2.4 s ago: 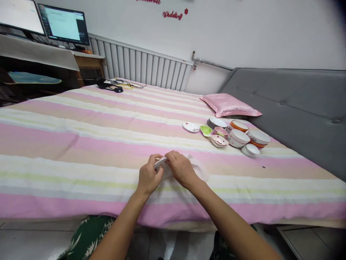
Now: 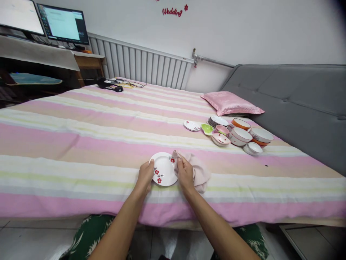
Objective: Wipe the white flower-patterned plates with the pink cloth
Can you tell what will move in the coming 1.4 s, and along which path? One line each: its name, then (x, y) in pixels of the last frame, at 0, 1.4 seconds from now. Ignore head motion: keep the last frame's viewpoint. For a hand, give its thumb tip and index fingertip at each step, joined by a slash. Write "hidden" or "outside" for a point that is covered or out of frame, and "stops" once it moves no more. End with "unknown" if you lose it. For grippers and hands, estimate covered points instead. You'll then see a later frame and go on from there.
right hand: (179, 159)/(175, 152) (163, 171)/(166, 161)

